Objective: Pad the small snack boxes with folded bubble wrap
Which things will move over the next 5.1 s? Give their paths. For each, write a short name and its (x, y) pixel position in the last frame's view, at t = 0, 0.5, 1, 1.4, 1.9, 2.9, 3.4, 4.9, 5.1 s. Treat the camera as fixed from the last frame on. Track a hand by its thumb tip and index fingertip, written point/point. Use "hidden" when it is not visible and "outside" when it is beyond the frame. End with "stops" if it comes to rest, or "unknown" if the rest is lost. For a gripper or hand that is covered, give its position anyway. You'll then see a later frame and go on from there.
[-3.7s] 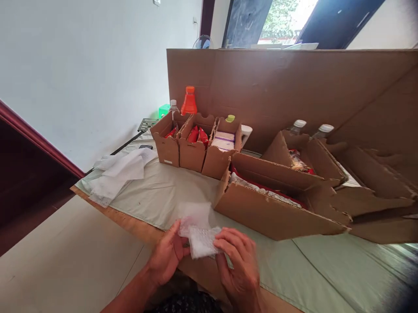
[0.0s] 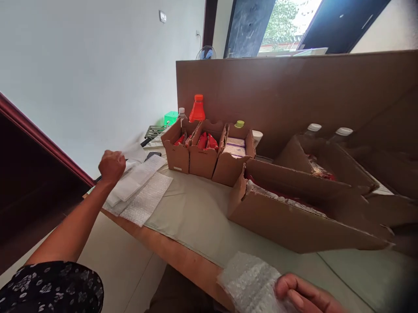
short bubble wrap sheet: (148, 199) (156, 194) (116, 140) hidden hidden hidden hidden hidden hidden
long bubble wrap strip: hidden hidden (267, 311) outside outside (255, 269) (260, 274) (205, 219) (206, 220)
left hand: (124, 157)/(124, 156) (158, 202)/(155, 201) (113, 157)/(114, 154) (231, 269)/(232, 244) (205, 231)/(196, 235) (210, 257)/(214, 238) (212, 242)/(207, 239) (196, 241)/(192, 218) (196, 238)/(194, 217)

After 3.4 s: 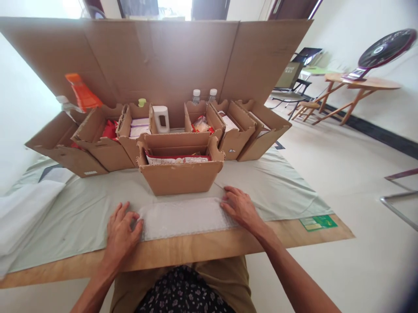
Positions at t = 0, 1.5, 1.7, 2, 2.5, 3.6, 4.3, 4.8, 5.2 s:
long bubble wrap strip: (183, 217) (126, 205) (129, 205) (128, 205) (132, 221) (130, 238) (123, 250) (155, 250) (189, 132)
left hand: (140, 220)/(139, 220) (123, 230)/(115, 212) (124, 227)/(118, 209) (125, 229)/(116, 213) (122, 245)/(126, 235) (121, 254)/(127, 241) (107, 260)/(115, 235) (141, 254)/(144, 233) (156, 171)/(157, 156)
right hand: (222, 202)/(221, 200) (139, 219)/(147, 202) (145, 229)/(139, 219) (149, 228)/(141, 226) (143, 230)/(138, 226) (144, 245)/(134, 239) (139, 258)/(126, 253) (162, 254)/(163, 246) (219, 152)/(215, 148)

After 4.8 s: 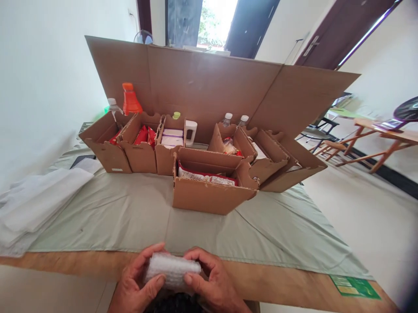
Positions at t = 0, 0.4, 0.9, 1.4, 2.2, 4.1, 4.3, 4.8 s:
long bubble wrap strip: (173, 270) (254, 179) (199, 179) (198, 166) (198, 145) stops
cardboard box with red-and-white snack bag: (212, 183) (212, 183) (212, 183) (212, 183) (209, 192) (192, 188) (198, 182) (206, 151)
left hand: (161, 273)/(162, 248) (193, 188)/(197, 173) (206, 185)/(203, 179) (204, 182)/(201, 176) (187, 206)/(179, 188) unknown
right hand: (183, 278)/(181, 269) (267, 186)/(262, 181) (213, 171)/(212, 174) unknown

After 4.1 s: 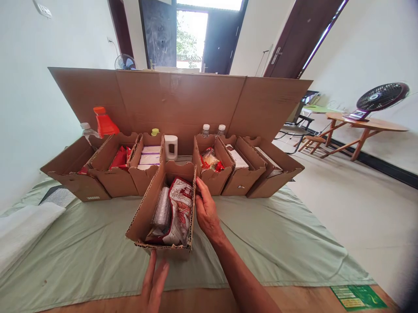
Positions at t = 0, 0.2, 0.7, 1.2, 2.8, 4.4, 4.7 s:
cardboard box with red-and-white snack bag: (167, 211) (172, 204) (184, 166) (182, 161) stops
cardboard box with white-and-purple packs: (148, 161) (148, 161) (148, 161) (148, 161) (187, 262) (201, 202) (201, 202)
right hand: (197, 196)/(194, 177) (195, 198)/(192, 183) (199, 204)/(195, 198) (197, 204)/(193, 201) (252, 279)/(239, 245) unknown

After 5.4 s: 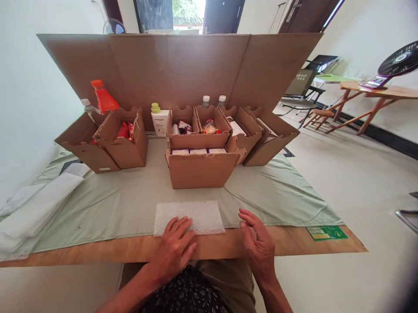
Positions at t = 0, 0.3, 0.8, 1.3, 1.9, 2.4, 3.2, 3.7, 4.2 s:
rectangular bubble wrap sheet: (189, 217) (190, 217) (190, 218) (190, 217) (191, 232) (188, 242) (204, 144) (200, 150) (203, 150)
left hand: (191, 239)/(196, 233) (183, 234)/(189, 219) (180, 229)/(185, 214) (163, 219)/(167, 208) (160, 220)/(159, 206) (156, 241)/(164, 244) (179, 141)/(183, 145) (176, 150)/(177, 156) unknown
right hand: (242, 221)/(237, 214) (192, 219)/(182, 209) (208, 220)/(199, 206) (226, 213)/(222, 203) (220, 220)/(220, 204) (222, 241)/(212, 234) (235, 141)/(227, 145) (231, 152)/(227, 155) (227, 146)/(220, 153)

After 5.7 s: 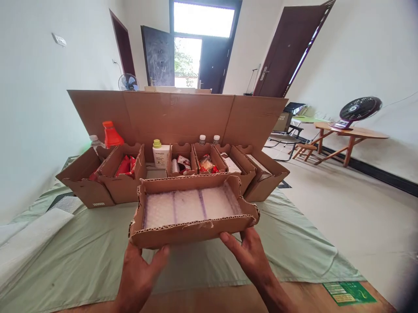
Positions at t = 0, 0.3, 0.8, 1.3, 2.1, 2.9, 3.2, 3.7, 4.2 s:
cardboard box with white-and-purple packs: (191, 214) (147, 227) (130, 219) (146, 194) (154, 170) (153, 166) stops
cardboard box with red snack packets: (123, 174) (123, 174) (123, 174) (123, 174) (123, 174) (124, 171) (120, 200) (167, 230) (187, 202)
left hand: (162, 240)/(147, 216) (131, 260)/(107, 243) (140, 277)/(108, 256) (163, 241)/(139, 222) (171, 203)/(155, 188) (102, 264)/(103, 251) (93, 264)/(79, 249) (118, 265)/(106, 240) (162, 231)/(153, 212)
right hand: (220, 231)/(220, 205) (180, 223)/(182, 196) (158, 194)/(164, 179) (171, 203)/(167, 199) (172, 206)/(169, 201) (123, 178)/(117, 176) (126, 210)/(121, 215) (208, 261)/(208, 224) (207, 223)/(209, 213)

